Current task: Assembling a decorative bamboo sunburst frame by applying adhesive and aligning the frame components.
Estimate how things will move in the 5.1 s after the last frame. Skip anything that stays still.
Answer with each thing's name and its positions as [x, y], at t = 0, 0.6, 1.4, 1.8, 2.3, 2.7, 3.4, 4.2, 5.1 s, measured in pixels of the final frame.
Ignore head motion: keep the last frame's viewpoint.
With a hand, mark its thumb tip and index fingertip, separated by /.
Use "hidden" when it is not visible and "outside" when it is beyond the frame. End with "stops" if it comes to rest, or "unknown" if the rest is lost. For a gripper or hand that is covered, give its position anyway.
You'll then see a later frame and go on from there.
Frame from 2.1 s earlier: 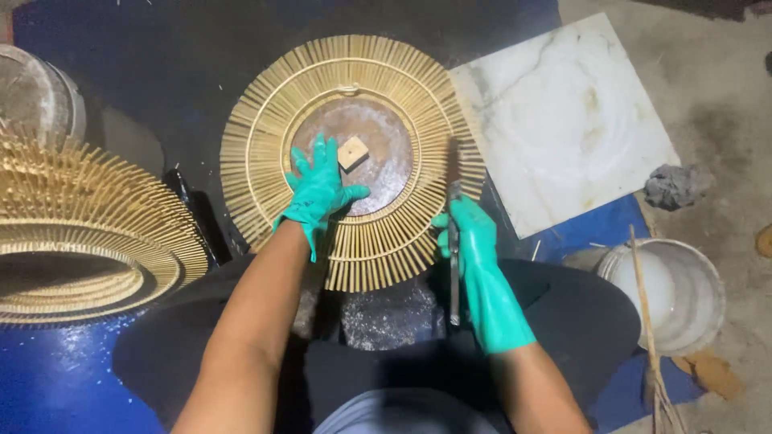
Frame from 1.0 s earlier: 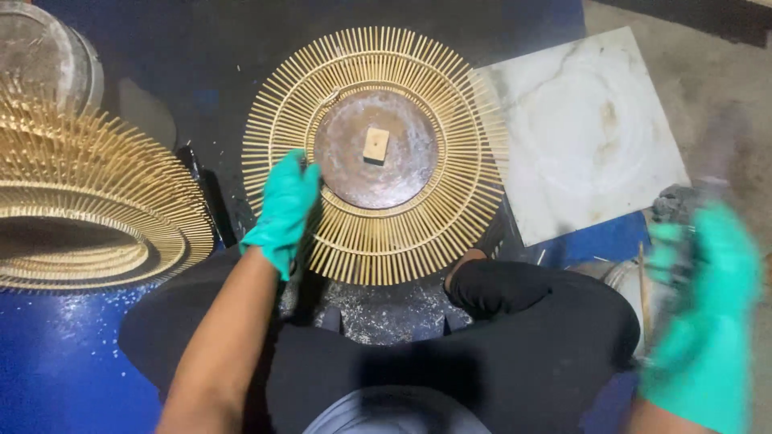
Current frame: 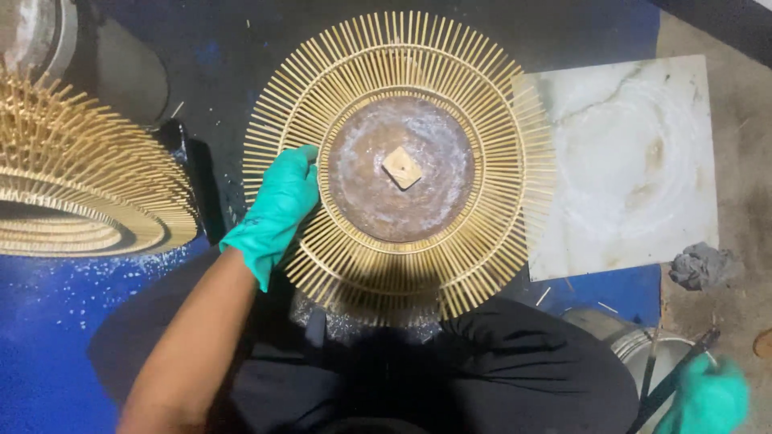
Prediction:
bamboo sunburst frame: [399, 166] [405, 200] [410, 192] [413, 173] [439, 166] [438, 152] [390, 185] [414, 169] [403, 163]
round brown disc with wooden knob: [401, 169] [405, 197] [411, 191] [414, 173] [432, 153] [434, 142] [394, 187] [421, 174] [403, 160]
left hand: [316, 163]/[315, 154] [389, 118]/[380, 115] [381, 123]/[365, 122] [367, 227]/[360, 188] [398, 322]/[409, 260] [408, 280]/[406, 239] [390, 135]/[378, 103] [372, 121]/[365, 100] [338, 190]/[330, 160]

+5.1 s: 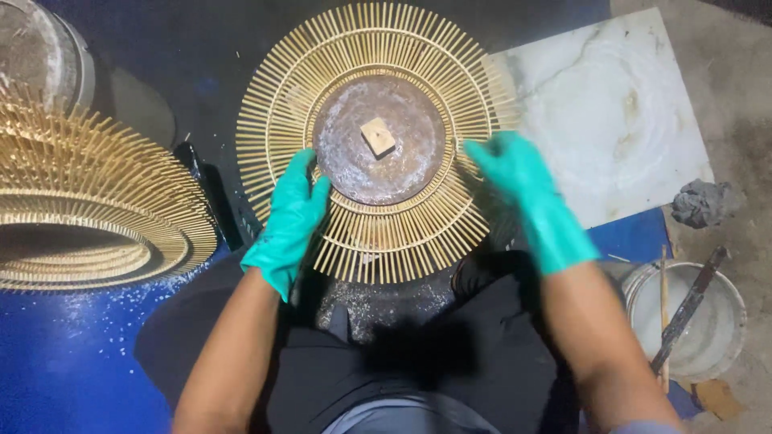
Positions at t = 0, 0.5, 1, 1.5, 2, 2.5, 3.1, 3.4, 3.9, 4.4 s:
bamboo sunburst frame: [379, 142] [384, 145] [365, 131] [407, 24] [369, 33] [373, 136] [380, 134] [364, 142] [351, 144] [353, 155]
round brown disc with wooden knob: [379, 140] [384, 144] [355, 122] [368, 129] [368, 129] [368, 129] [368, 129] [368, 129] [355, 136] [356, 146]
left hand: [322, 177]/[311, 151] [339, 194]/[316, 169] [383, 285]/[389, 229] [265, 115]/[289, 84] [104, 42]/[70, 18] [240, 160]/[240, 154] [253, 156]/[246, 151] [347, 152]/[326, 90] [350, 169]/[333, 82] [345, 169]/[338, 85]
right hand: [473, 146]/[491, 152] [465, 137]/[465, 150] [487, 142]/[493, 153] [527, 91]/[506, 103] [540, 97]/[534, 94] [503, 127]/[507, 131] [508, 126]/[510, 133] [491, 132]/[495, 140] [459, 139]/[496, 103] [407, 156]/[424, 107]

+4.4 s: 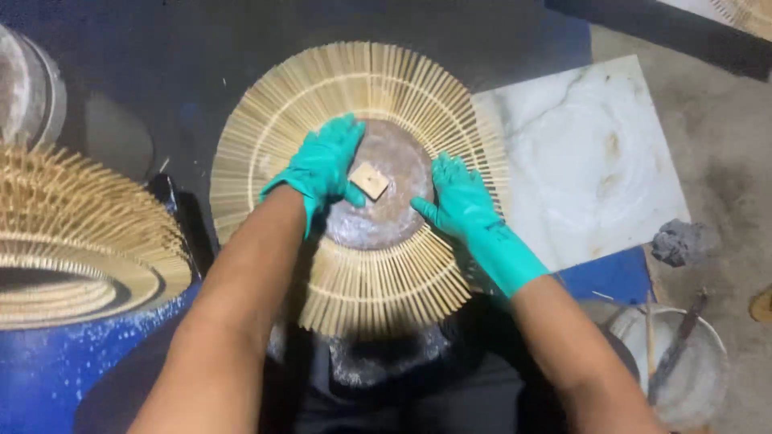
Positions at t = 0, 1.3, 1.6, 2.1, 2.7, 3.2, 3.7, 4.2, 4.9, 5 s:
bamboo sunburst frame: [361, 188] [367, 182] [376, 173] [364, 174] [375, 174] [279, 120] [349, 130] [362, 179] [366, 180] [372, 175]
round brown disc with wooden knob: [370, 184] [374, 184] [380, 172] [369, 172] [371, 166] [379, 151] [387, 135] [363, 179] [370, 178] [376, 173]
left hand: [349, 202]/[354, 116] [332, 229]/[320, 156] [351, 237]/[318, 169] [380, 191]/[358, 139] [366, 176]/[370, 152] [345, 128]/[340, 106] [181, 135]/[203, 133] [203, 193]/[238, 191] [213, 194]/[248, 192] [222, 189]/[253, 189]
right hand: [416, 197]/[438, 149] [420, 229]/[448, 164] [431, 211]/[449, 151] [458, 226]/[482, 186] [499, 190]/[509, 172] [525, 147]/[504, 138] [529, 170]/[514, 173] [500, 174]/[497, 181] [501, 169]/[498, 178] [508, 170]/[504, 178]

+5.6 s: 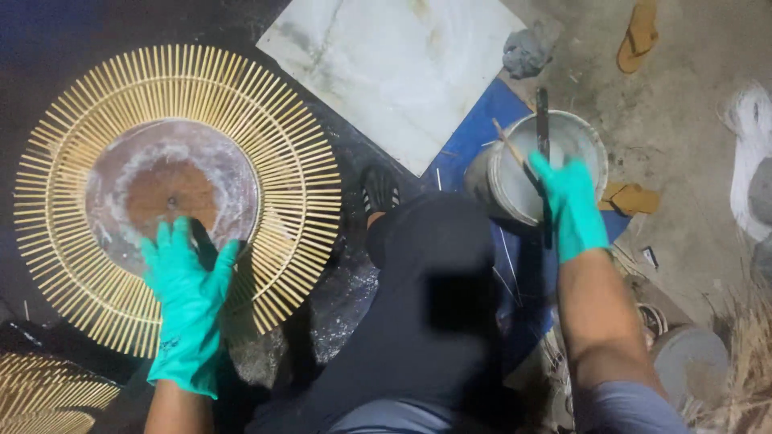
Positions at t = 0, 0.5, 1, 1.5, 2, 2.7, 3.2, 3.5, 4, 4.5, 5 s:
bamboo sunburst frame: [176, 200] [182, 198] [174, 210] [174, 210] [196, 211] [195, 204] [179, 202] [182, 199] [193, 201] [189, 207] [182, 205]
round brown disc with wooden knob: [172, 200] [173, 192] [161, 203] [161, 203] [193, 207] [192, 199] [179, 199] [180, 196] [189, 197] [188, 203] [181, 200]
long dark flat metal bar: [544, 166] [501, 119] [289, 72] [313, 124] [406, 106] [371, 140] [388, 273] [380, 272] [382, 261] [404, 162] [382, 178]
thin bamboo stick: [527, 169] [483, 149] [292, 173] [312, 186] [406, 148] [378, 169] [363, 261] [366, 257] [375, 243] [370, 174] [353, 175]
left hand: [230, 247]/[172, 219] [220, 211]/[184, 184] [156, 203]/[180, 199] [220, 228]/[213, 194] [239, 250]/[174, 203] [243, 245]/[178, 187] [250, 238]/[177, 182] [250, 244]/[181, 180] [246, 251]/[203, 188] [246, 247]/[199, 193] [245, 248]/[186, 183]
right hand: [527, 157]/[547, 158] [500, 162]/[508, 165] [326, 165]/[328, 137] [322, 175]/[322, 160] [397, 147]/[405, 146] [368, 168]/[377, 165] [381, 244]/[363, 259] [386, 249]/[368, 264] [376, 244]/[355, 260] [382, 174]/[387, 182] [363, 184]/[375, 178]

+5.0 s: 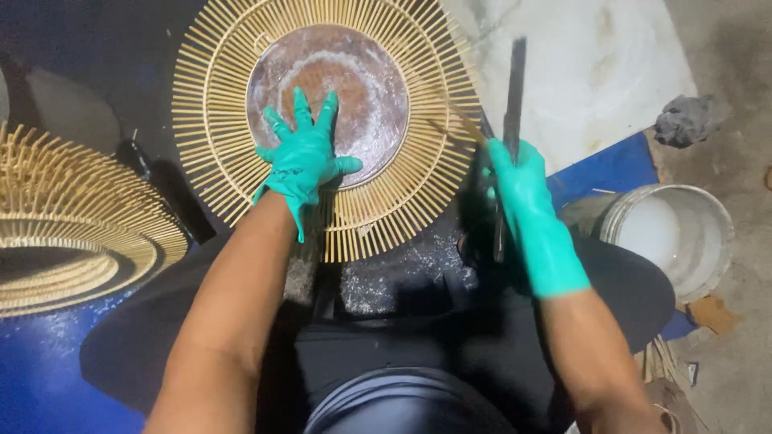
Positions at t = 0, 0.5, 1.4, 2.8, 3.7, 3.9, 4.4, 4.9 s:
long dark flat metal bar: [509, 149] [473, 255] [540, 159] [497, 248] [506, 123] [543, 170] [480, 279] [546, 135]
thin bamboo stick: [480, 137] [478, 227] [515, 158] [487, 217] [507, 151] [512, 152] [463, 247] [534, 162]
left hand: [361, 170]/[334, 94] [363, 165]/[332, 90] [368, 167]/[339, 95] [346, 178]/[343, 104] [359, 176]/[335, 102] [360, 176]/[343, 99] [351, 178]/[342, 104] [354, 180]/[343, 111]
right hand: [489, 149]/[499, 149] [468, 226]/[445, 234] [513, 149]/[515, 164] [492, 205]/[467, 218] [495, 146]/[505, 155] [522, 166]/[517, 180] [477, 247]/[457, 264] [523, 154]/[533, 161]

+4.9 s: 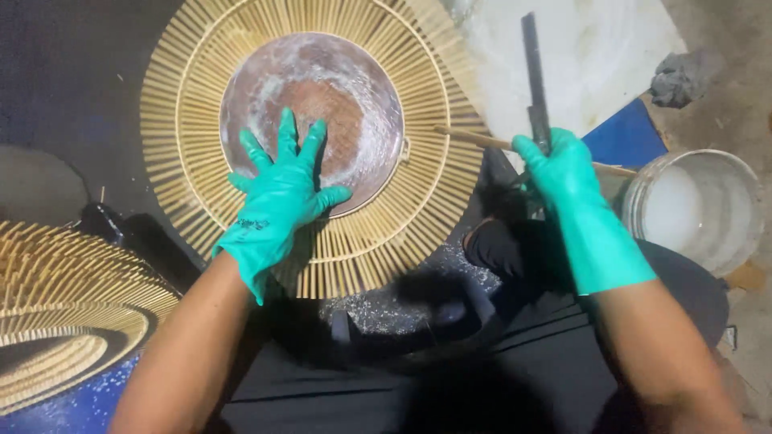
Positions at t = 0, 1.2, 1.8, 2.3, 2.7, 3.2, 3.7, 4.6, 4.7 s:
bamboo sunburst frame: [311, 127] [287, 134] [305, 132] [303, 132] [307, 128] [304, 114] [309, 114] [310, 128] [310, 131]
round brown disc with wooden knob: [311, 125] [290, 130] [306, 128] [304, 128] [308, 124] [306, 109] [310, 111] [308, 126] [310, 128]
long dark flat metal bar: [539, 121] [521, 163] [551, 245] [598, 175] [523, 127] [514, 220] [495, 269] [495, 243] [497, 244]
thin bamboo stick: [531, 151] hidden [450, 217] [486, 177] [512, 148] [489, 204] [466, 242] [473, 228] [478, 220]
left hand: [347, 200]/[323, 129] [349, 184]/[300, 120] [339, 197]/[315, 122] [328, 199]/[313, 134] [336, 207]/[317, 131] [351, 191]/[321, 119] [349, 188]/[321, 115] [339, 198]/[319, 131] [344, 199]/[320, 130]
right hand: [519, 144]/[529, 150] [486, 177]/[486, 189] [451, 224]/[448, 211] [495, 169]/[497, 160] [500, 142]/[508, 142] [516, 178]/[496, 193] [488, 227]/[465, 240] [489, 210]/[465, 220] [486, 211]/[461, 222]

